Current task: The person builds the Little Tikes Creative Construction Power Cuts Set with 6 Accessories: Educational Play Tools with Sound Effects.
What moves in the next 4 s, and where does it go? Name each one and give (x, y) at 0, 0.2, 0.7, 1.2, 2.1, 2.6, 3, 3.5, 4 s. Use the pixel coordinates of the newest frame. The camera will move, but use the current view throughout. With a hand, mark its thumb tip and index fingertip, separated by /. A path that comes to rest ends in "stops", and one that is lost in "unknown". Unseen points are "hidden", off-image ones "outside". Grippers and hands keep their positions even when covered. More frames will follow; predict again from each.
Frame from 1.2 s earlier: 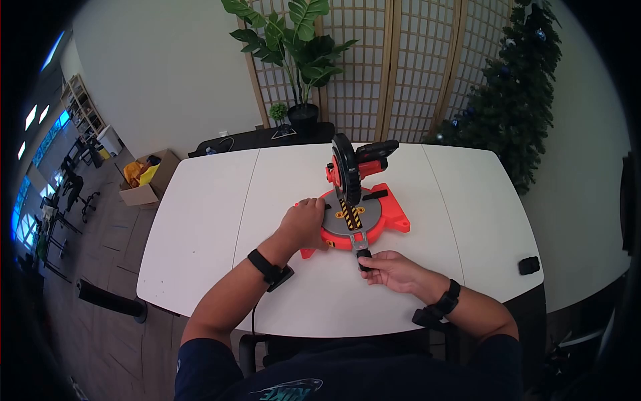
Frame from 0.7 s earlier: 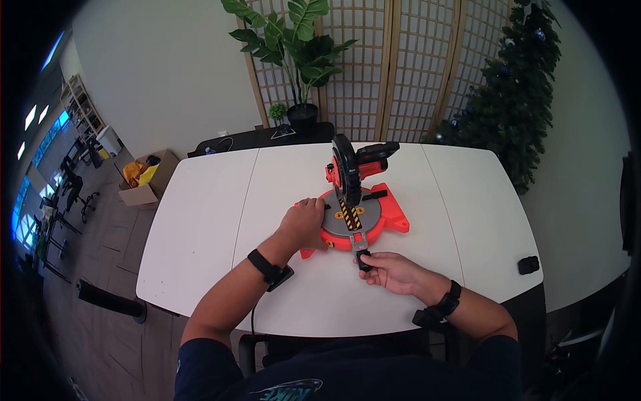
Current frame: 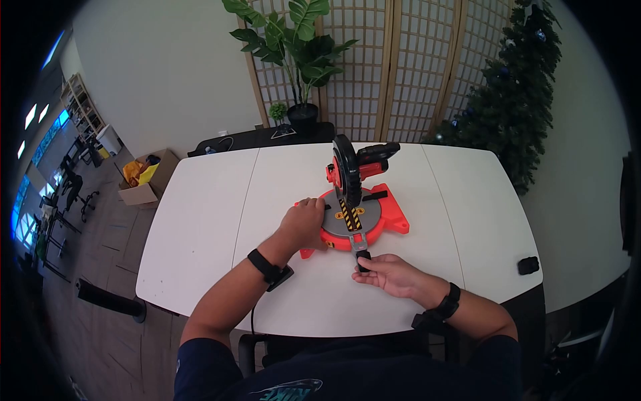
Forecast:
orange and black toy miter saw: (353, 210) (353, 209) (352, 211) (352, 212) (350, 216) (348, 226) (349, 229) stops
left hand: (323, 246)/(319, 203) (322, 246)/(318, 203) (322, 246)/(317, 204) (322, 247)/(319, 203) (320, 248)/(319, 206) (315, 254)/(313, 206) (312, 256)/(314, 206) (313, 256)/(314, 207) (315, 260)/(313, 209)
right hand: (363, 254)/(356, 261) (363, 255)/(357, 262) (362, 254)/(366, 268) (389, 216)/(403, 199) (386, 225)/(392, 207) (384, 251)/(398, 214) (388, 259)/(398, 208) stops

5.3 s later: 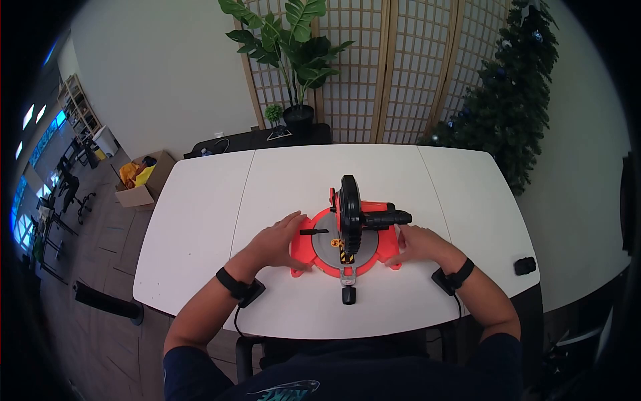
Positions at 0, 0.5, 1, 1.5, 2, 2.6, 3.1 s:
black toy battery pack: (525, 266) (525, 266) (525, 266) (525, 266) (523, 267) (517, 242) (493, 207)
left hand: (307, 268)/(302, 214) (262, 250)/(246, 211) (200, 247)/(188, 225) (184, 269)/(170, 252) (178, 278)/(165, 262) (177, 268)/(163, 250) (185, 245)/(173, 220)
right hand: (387, 266)/(396, 228) (438, 237)/(441, 217) (498, 233)/(497, 230) (529, 267)/(521, 251) (523, 277)/(526, 256) (509, 250)/(518, 230) (492, 224)/(496, 192)

